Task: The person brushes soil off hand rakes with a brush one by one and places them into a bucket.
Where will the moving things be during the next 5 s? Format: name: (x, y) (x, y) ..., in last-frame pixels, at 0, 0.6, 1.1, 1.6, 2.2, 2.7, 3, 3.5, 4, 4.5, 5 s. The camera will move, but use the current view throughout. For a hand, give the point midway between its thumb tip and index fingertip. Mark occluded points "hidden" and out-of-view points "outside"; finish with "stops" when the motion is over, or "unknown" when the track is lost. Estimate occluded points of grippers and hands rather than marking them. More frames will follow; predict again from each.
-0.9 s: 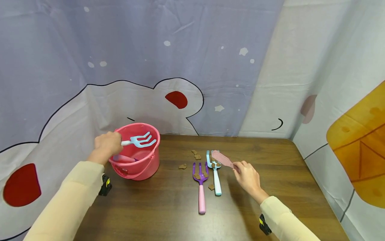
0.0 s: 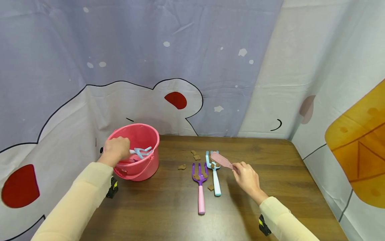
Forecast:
light blue hand rake: (135, 151) (131, 157) (128, 161) stops
left hand: (129, 151) (133, 152) (131, 146) (133, 141) (144, 142) (159, 146) (167, 148) (180, 159) (186, 170) (193, 178) (203, 189)

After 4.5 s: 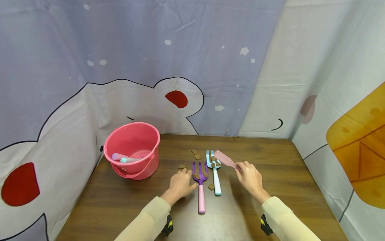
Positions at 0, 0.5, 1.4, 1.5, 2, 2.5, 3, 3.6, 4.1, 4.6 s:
purple hand rake with pink handle: (201, 185) (201, 185) (198, 184) (196, 184) (193, 184) (190, 183) (187, 180) (188, 174) (190, 172) (188, 170)
pink brush: (229, 161) (229, 163) (227, 163) (227, 163) (228, 163) (227, 163) (225, 163) (216, 166) (206, 170) (208, 172)
left hand: (194, 177) (203, 189) (196, 191) (194, 190) (189, 191) (186, 189) (182, 185) (181, 179) (184, 177) (183, 173)
right hand: (235, 167) (235, 167) (234, 168) (234, 168) (234, 168) (234, 168) (230, 168) (222, 169) (214, 172) (215, 174)

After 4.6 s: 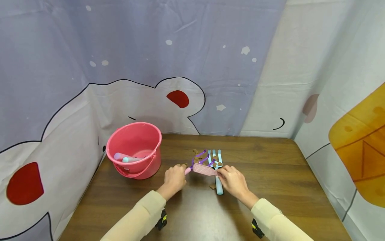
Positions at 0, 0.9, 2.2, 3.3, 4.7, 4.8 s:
pink brush: (209, 171) (212, 172) (217, 171) (211, 167) (217, 162) (218, 162)
right hand: (217, 173) (219, 172) (224, 172) (219, 169) (224, 164) (225, 163)

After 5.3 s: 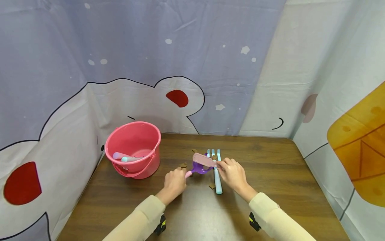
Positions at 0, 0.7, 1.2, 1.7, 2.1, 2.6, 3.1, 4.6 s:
purple hand rake with pink handle: (191, 173) (193, 172) (189, 172) (186, 170) (183, 169) (188, 170) (193, 171) (190, 173)
pink brush: (209, 162) (209, 163) (215, 164) (215, 166) (218, 166) (209, 165) (205, 168) (222, 156)
left hand: (185, 176) (187, 176) (184, 176) (180, 175) (177, 173) (181, 175) (187, 174) (184, 177)
right hand: (217, 165) (217, 165) (222, 166) (223, 168) (225, 168) (217, 168) (212, 171) (229, 160)

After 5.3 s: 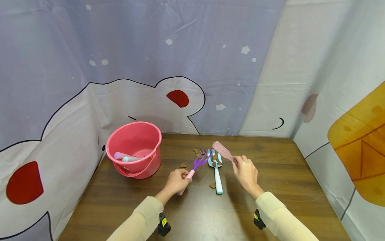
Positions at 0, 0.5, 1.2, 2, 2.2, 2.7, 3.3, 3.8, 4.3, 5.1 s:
purple hand rake with pink handle: (193, 171) (198, 168) (199, 167) (200, 168) (200, 169) (201, 171) (199, 167) (200, 168) stops
pink brush: (226, 154) (222, 154) (209, 161) (215, 157) (217, 157) (222, 150) (213, 159) (211, 161) (218, 156) (227, 150)
left hand: (191, 176) (197, 174) (199, 172) (200, 174) (200, 175) (200, 176) (199, 173) (200, 173) stops
right hand: (232, 160) (228, 160) (216, 165) (220, 161) (222, 160) (227, 156) (218, 164) (218, 165) (223, 160) (232, 156)

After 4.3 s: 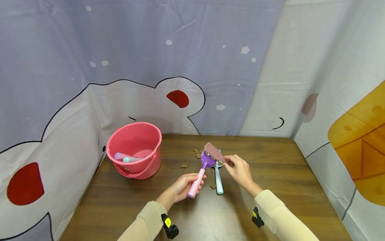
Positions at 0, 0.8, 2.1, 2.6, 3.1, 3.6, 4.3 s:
purple hand rake with pink handle: (203, 169) (202, 170) (192, 157) (179, 148) (164, 138) (148, 136) (130, 136)
pink brush: (218, 156) (227, 150) (230, 155) stops
left hand: (202, 175) (201, 176) (186, 160) (172, 152) (157, 143) (141, 140) (124, 141)
right hand: (223, 161) (232, 156) (235, 160) stops

